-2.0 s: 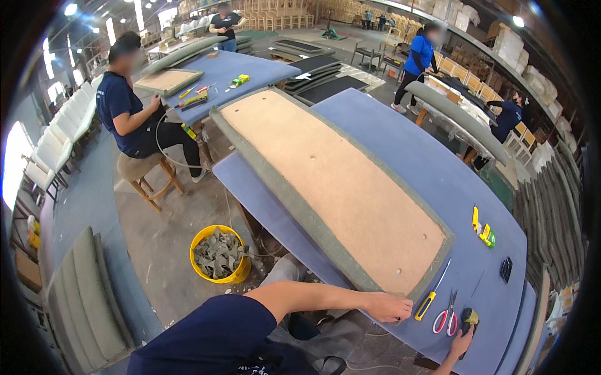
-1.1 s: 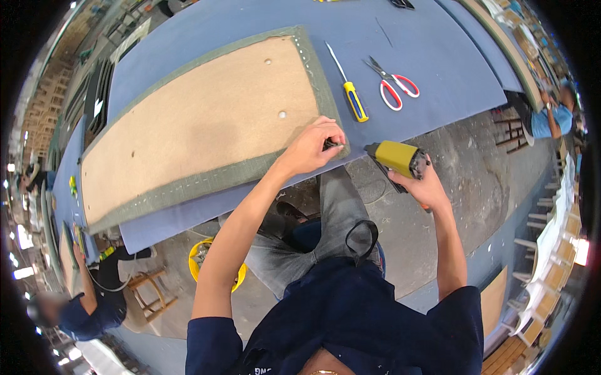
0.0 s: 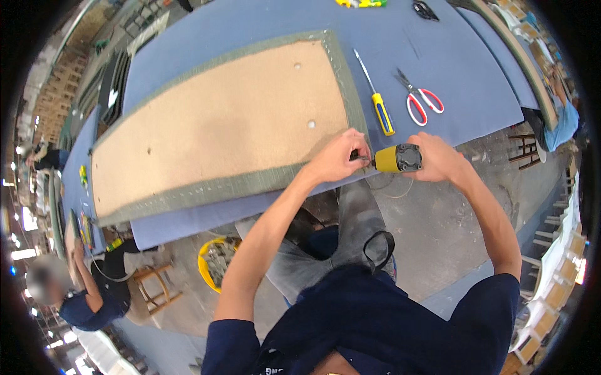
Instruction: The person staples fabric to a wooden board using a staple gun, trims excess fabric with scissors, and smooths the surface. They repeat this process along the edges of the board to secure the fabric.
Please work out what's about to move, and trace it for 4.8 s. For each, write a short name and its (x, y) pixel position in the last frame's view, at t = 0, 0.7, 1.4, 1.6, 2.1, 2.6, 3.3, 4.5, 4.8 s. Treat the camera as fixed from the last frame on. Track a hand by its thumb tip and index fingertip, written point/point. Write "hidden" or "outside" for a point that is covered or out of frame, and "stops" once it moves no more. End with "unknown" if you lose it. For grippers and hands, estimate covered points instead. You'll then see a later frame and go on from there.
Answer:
yellow and black pneumatic staple gun: (398, 158) (393, 195) (384, 192) (405, 196) (447, 90) hidden hidden (448, 104) (448, 104)
wooden board edged with grey-green fabric: (225, 127) (220, 130) (223, 130) (229, 125) (187, 130) (178, 152) (174, 165) (237, 153) (261, 146)
left hand: (364, 162)/(363, 158) (374, 154)/(370, 147) (369, 154)/(366, 149) (370, 153)/(368, 145) (371, 157)/(367, 149) (381, 143)/(378, 139) (380, 179)/(374, 171) (357, 214)/(362, 207) (354, 214)/(360, 209)
right hand: (409, 173)/(405, 148) (381, 197)/(386, 195) (368, 196)/(379, 191) (387, 194)/(399, 187) (434, 87)/(433, 74) (309, 175)/(301, 163) (338, 173)/(333, 168) (343, 207)/(364, 180) (348, 211)/(366, 181)

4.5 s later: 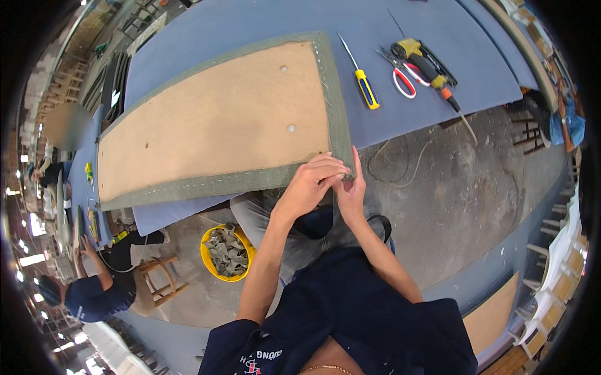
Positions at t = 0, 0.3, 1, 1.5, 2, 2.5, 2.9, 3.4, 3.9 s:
yellow and black pneumatic staple gun: (423, 64) (423, 64) (421, 59) (402, 148) (390, 154) (381, 147) (368, 121) (406, 60) (415, 66)
wooden board edged with grey-green fabric: (222, 127) (241, 115) (242, 109) (215, 129) (205, 136) (207, 135) (221, 122) (230, 109) (197, 125)
left hand: (341, 178)/(346, 171) (338, 178)/(344, 173) (339, 181)/(341, 175) (344, 178)/(346, 169) (345, 179)/(346, 170) (344, 183)/(345, 173) (324, 177)/(329, 171) (325, 180)/(330, 160) (340, 174)/(351, 159)
right hand: (329, 175)/(350, 149) (333, 177)/(348, 146) (419, 66)/(420, 50) (400, 163)/(408, 133) (400, 171)/(397, 142) (391, 162)/(390, 133) (375, 139)/(374, 122) (400, 74)/(399, 55) (381, 93)/(374, 83)

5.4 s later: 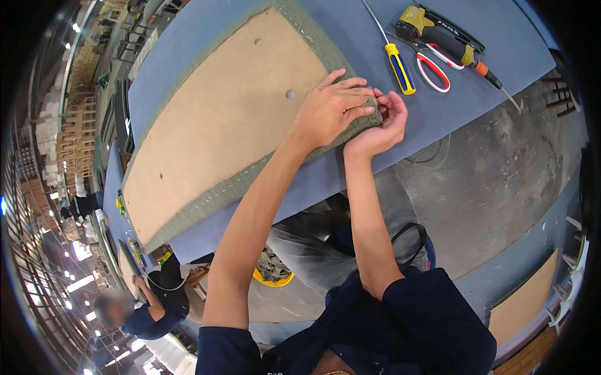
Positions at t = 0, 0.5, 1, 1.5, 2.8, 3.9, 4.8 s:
yellow and black pneumatic staple gun: (441, 37) (441, 37) (441, 37) (438, 9) (415, 151) (401, 150) (400, 148)
wooden board edged with grey-green fabric: (230, 122) (231, 121) (234, 137) (224, 146) (232, 149) (211, 151) (208, 148)
left hand: (371, 112)/(370, 100) (374, 113)/(374, 102) (377, 112)/(377, 102) (377, 108)/(379, 98) (385, 108)/(385, 97) (371, 84)/(364, 76) (373, 125)/(320, 82)
right hand: (406, 113)/(388, 94) (421, 116)/(397, 96) (450, 59)/(463, 52) (443, 19)/(443, 6) (403, 153)/(406, 148) (389, 148)/(396, 145) (386, 142)/(393, 139)

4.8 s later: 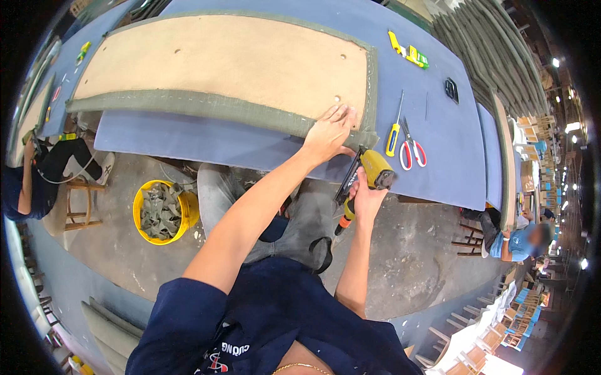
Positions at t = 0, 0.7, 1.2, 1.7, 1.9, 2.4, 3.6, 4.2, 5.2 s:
yellow and black pneumatic staple gun: (370, 174) (365, 172) (397, 176) (433, 145) (437, 149) (437, 150) (442, 162) stops
yellow handled screwdriver: (394, 132) (394, 132) (394, 132) (394, 132) (394, 132) (394, 132) (389, 204) (377, 229) (390, 127)
wooden board edged with grey-green fabric: (239, 70) (227, 76) (240, 64) (238, 59) (246, 62) (233, 59) (236, 95) (245, 99) (200, 81)
left hand: (353, 155)/(351, 108) (320, 159)/(330, 133) (308, 158)/(321, 136) (297, 160)/(307, 137) (329, 166)/(336, 136) (363, 162)/(361, 153) (307, 221)/(321, 209) (301, 217)/(314, 209) (316, 217)/(331, 205)
right hand: (360, 168)/(362, 170) (360, 164)/(369, 162) (382, 168)/(386, 176) (417, 148)/(430, 142) (423, 153)/(435, 147) (425, 153)/(436, 145) (392, 201)/(391, 189) (386, 228)/(381, 225) (408, 140)/(419, 135)

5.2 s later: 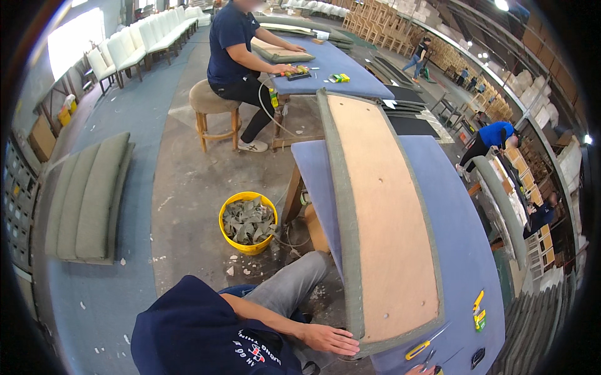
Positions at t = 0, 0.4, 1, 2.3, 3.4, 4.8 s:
red and white handled scissors: (425, 366) (419, 369) outside (369, 366) (371, 366) (435, 363)
wooden board edged with grey-green fabric: (385, 216) (385, 215) (395, 235) (400, 245) (392, 225) (412, 224)
left hand: (336, 349)/(354, 352) (353, 351)/(363, 353) (381, 347)/(386, 350) (392, 345)/(396, 345) (386, 353)/(394, 348) (319, 221)/(350, 207)
right hand: (425, 362)/(434, 365) (418, 367)/(426, 372) outside (370, 364)/(378, 370) (372, 363)/(383, 362) outside/(516, 372)

